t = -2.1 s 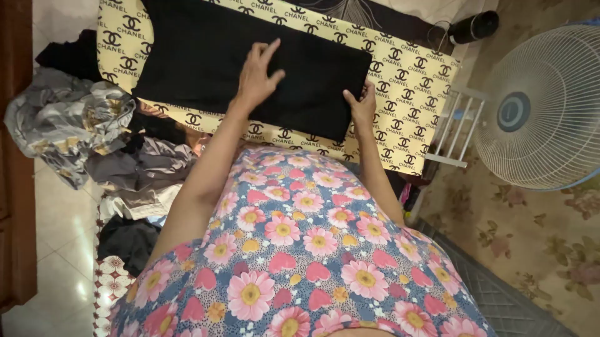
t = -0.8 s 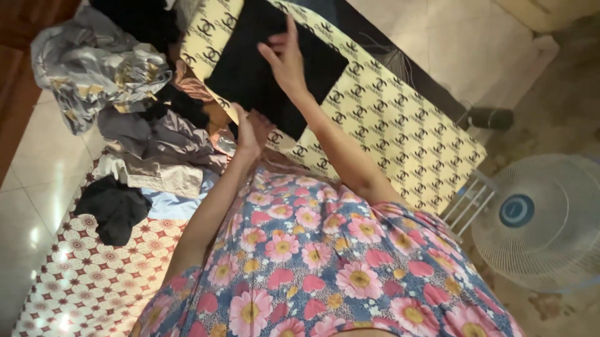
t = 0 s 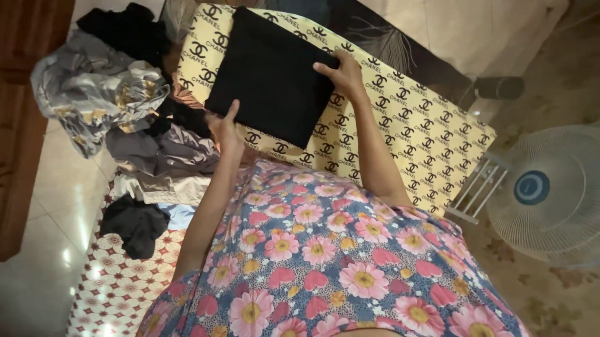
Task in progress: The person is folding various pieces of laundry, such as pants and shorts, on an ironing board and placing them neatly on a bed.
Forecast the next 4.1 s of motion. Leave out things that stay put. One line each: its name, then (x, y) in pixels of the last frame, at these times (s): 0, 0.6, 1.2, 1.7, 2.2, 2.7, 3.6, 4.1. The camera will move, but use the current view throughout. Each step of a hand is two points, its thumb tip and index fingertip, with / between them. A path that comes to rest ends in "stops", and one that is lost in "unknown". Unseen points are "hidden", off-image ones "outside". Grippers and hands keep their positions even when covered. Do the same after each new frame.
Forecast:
black shorts: (272, 77) (384, 133) (406, 146) (429, 195) (404, 255) (352, 239) (311, 217) (311, 217)
left hand: (237, 103)/(219, 98) (341, 130)/(337, 114) (372, 161)/(369, 166) (389, 190)/(386, 191) (378, 239)/(377, 224) (343, 220)/(358, 202) (318, 183)/(324, 181) (333, 185)/(337, 180)
right hand: (315, 66)/(330, 57) (417, 158)/(422, 159) (404, 179)/(399, 173) (406, 203)/(406, 189) (385, 278)/(382, 260) (332, 249)/(330, 240) (279, 229)/(288, 235) (322, 254)/(327, 253)

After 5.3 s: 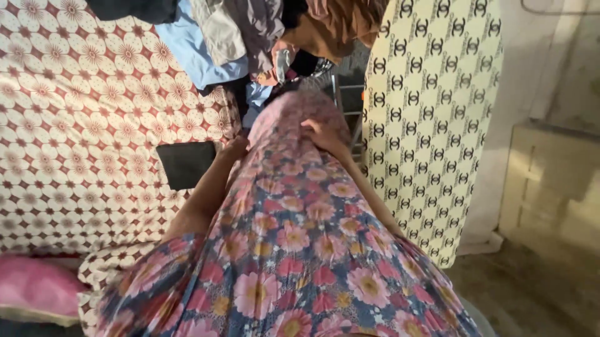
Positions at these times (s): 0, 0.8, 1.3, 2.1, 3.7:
beige pants with white waistband: (220, 28) (281, 73) (292, 57) (328, 69) (523, 136)
left hand: (256, 151)/(256, 148) (290, 111)/(277, 107) (321, 88)/(315, 86) (330, 113)/(305, 86) outside
right hand: (303, 132)/(303, 125) (324, 89)/(320, 87) (323, 110)/(335, 76) (355, 92)/(356, 79) (528, 227)/(523, 223)

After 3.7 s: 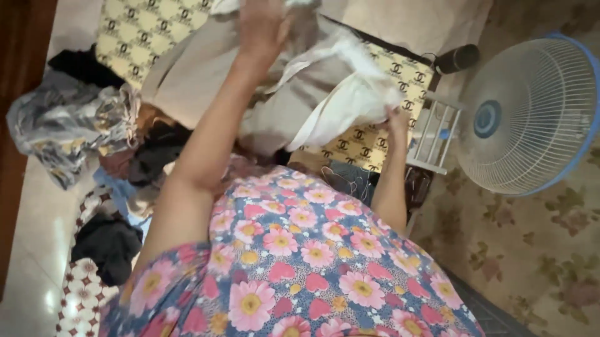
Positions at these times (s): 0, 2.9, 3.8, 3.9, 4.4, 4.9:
beige pants with white waistband: (277, 84) (335, 83) (307, 68) (311, 72) (297, 71) (302, 78)
left hand: (292, 21)/(282, 2) (296, 45)/(298, 14) outside outside (357, 59)/(360, 53) (310, 12)/(320, 7)
right hand: (388, 106)/(385, 107) (419, 99)/(430, 93) (344, 96)/(354, 80) (337, 103)/(346, 85) (335, 111)/(339, 102) (344, 66)/(346, 40)

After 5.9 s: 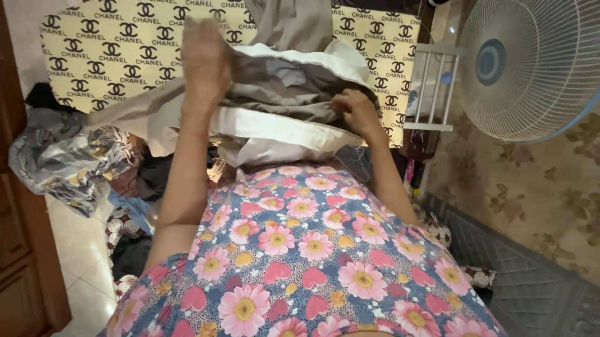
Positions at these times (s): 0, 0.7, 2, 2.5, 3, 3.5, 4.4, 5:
beige pants with white waistband: (279, 94) (287, 96) (277, 86) (279, 81) (284, 84) (297, 82) (274, 69) (277, 78)
left hand: (228, 60)/(227, 39) (260, 91)/(268, 82) (256, 31)/(252, 25) (231, 27)/(238, 26) (272, 35)/(275, 34) (297, 52)/(298, 46) (302, 92)/(298, 75) unknown
right hand: (343, 110)/(334, 104) (349, 112)/(342, 110) (285, 79)/(284, 56) (302, 63)/(311, 55) (279, 95)/(272, 81) (254, 75)/(253, 62) (308, 105)/(315, 81) (299, 111)/(284, 89)

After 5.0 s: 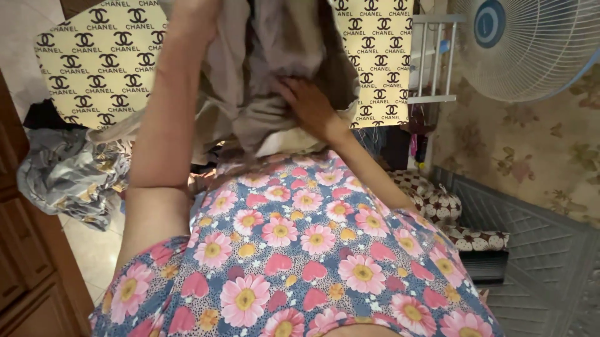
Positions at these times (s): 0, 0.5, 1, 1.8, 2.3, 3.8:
beige pants with white waistband: (267, 75) (280, 69) (283, 71) (281, 69) (278, 65) (312, 86)
right hand: (293, 106)/(275, 85) (374, 76)/(367, 70) (298, 51)/(292, 38) (323, 4)/(325, 2) (286, 86)/(299, 88) (491, 214)/(473, 202)

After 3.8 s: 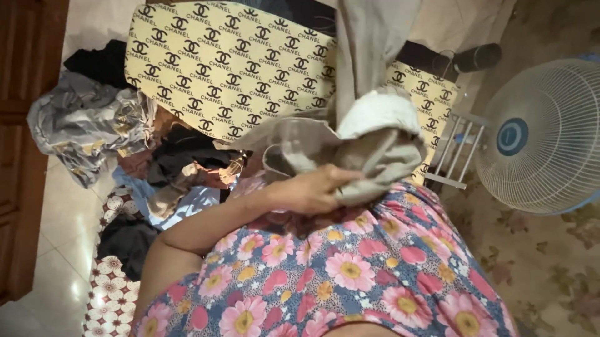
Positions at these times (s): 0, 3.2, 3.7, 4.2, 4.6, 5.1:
beige pants with white waistband: (356, 131) (290, 90) (304, 99) (312, 88) (308, 88) (318, 91)
left hand: (342, 193)/(367, 170) (140, 27)/(122, 14) (166, 42)/(138, 20) unknown
right hand: (482, 298)/(466, 282) (526, 170)/(524, 151) (573, 189)/(587, 173) (349, 94)/(376, 61) (340, 60)/(331, 58) (383, 91)/(384, 85)

